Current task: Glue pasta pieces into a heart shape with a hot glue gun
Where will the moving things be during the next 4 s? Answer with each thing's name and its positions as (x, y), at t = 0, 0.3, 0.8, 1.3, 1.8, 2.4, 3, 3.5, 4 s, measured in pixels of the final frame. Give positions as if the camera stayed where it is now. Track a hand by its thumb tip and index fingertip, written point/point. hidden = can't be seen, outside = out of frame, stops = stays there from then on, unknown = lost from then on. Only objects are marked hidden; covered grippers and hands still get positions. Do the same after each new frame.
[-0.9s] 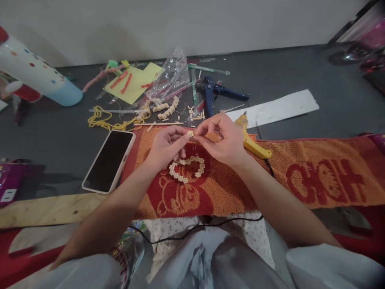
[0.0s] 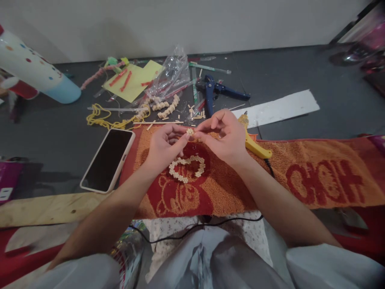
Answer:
left hand: (192, 137)/(185, 135) (193, 137)/(186, 135) (196, 139)/(186, 137) (194, 138)/(185, 136) (195, 138)/(186, 137) (192, 136)/(191, 129) (195, 136)/(187, 130) (194, 138)/(192, 134) (192, 137)/(193, 133)
right hand: (195, 134)/(214, 129) (192, 134)/(212, 125) (193, 134)/(211, 125) (191, 136)/(210, 126) (191, 137)/(210, 126) (195, 132)/(213, 124) (195, 134)/(199, 133) (197, 134)/(199, 140) (193, 133)/(197, 136)

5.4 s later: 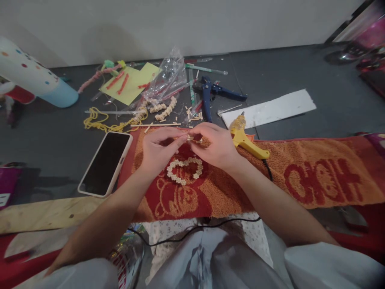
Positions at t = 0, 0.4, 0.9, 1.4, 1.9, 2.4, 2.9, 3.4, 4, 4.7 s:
left hand: (189, 138)/(186, 137) (184, 134)/(180, 137) (148, 111)/(147, 119) (188, 137)/(186, 136) (174, 125)/(170, 130) (144, 110)/(137, 115) (177, 128)/(168, 111) (189, 138)/(190, 135) (188, 142)/(187, 136) (186, 142)/(188, 140)

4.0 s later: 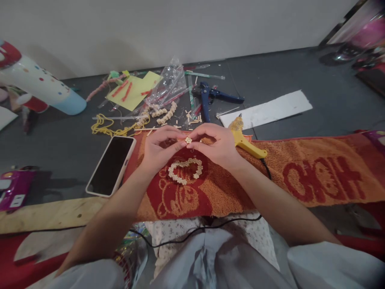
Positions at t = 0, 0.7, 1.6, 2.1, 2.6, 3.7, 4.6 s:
left hand: (188, 143)/(186, 137) (186, 143)/(187, 141) (185, 141)/(185, 139) (186, 144)/(188, 144) (185, 139)/(186, 140) (183, 139)/(184, 142) (182, 137)/(183, 142)

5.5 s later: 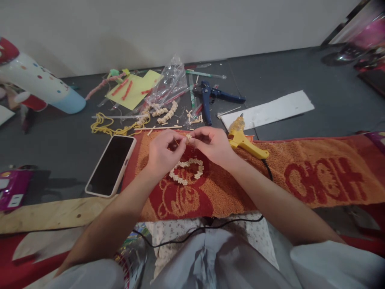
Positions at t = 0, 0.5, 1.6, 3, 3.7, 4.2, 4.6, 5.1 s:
left hand: (184, 139)/(184, 144) (184, 139)/(184, 142) (173, 131)/(173, 135) (183, 139)/(183, 143) (164, 128)/(169, 137) (190, 140)/(188, 138) (186, 135)/(183, 137) (186, 133)/(186, 133)
right hand: (187, 140)/(188, 140) (188, 141)/(188, 140) (184, 141)/(186, 138) (186, 140)/(188, 141) (189, 144)/(191, 143) (188, 141)/(187, 140) (195, 132)/(194, 138) (188, 136)/(189, 137)

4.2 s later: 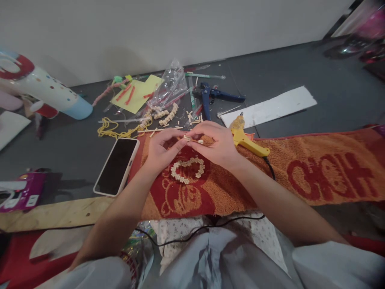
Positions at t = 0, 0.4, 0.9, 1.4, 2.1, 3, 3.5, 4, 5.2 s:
small flower-shaped cluster of pasta pieces: (187, 137) (185, 136) (185, 132) (171, 123) (154, 120) (189, 138) (193, 141) (196, 146) (195, 183)
left hand: (189, 140)/(188, 138) (186, 135)/(184, 137) (186, 134)/(186, 133) (170, 122)/(169, 129) (158, 116)/(156, 125) (189, 141)/(188, 141) (169, 130)/(174, 129) (177, 124)/(177, 132) (178, 125)/(177, 125)
right hand: (188, 141)/(187, 140) (195, 132)/(194, 138) (188, 136)/(189, 137) (204, 125)/(202, 129) (217, 120)/(218, 127) (191, 141)/(190, 140) (195, 144)/(193, 142) (198, 149)/(196, 145) (202, 179)/(195, 176)

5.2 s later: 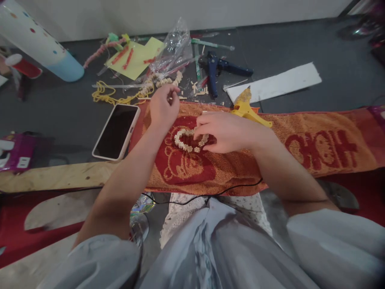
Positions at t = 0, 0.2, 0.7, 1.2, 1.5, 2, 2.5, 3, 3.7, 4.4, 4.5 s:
left hand: (181, 91)/(180, 93) (182, 95)/(180, 93) (177, 97)/(179, 92) (172, 99)/(173, 91) (172, 100)/(175, 93) (178, 96)/(180, 90) (187, 154)/(190, 152) (196, 158)/(198, 156) (197, 157)/(198, 157) (174, 141)/(182, 128) (176, 140)/(185, 127)
right hand: (204, 146)/(197, 143) (210, 143)/(211, 143) (196, 152)/(203, 153) (198, 151)/(198, 151) (198, 150)/(199, 150) (211, 148)/(212, 148) (213, 146)/(215, 147) (214, 146)/(211, 145) (213, 147)/(209, 147) (220, 145)/(210, 129) (219, 144)/(210, 126)

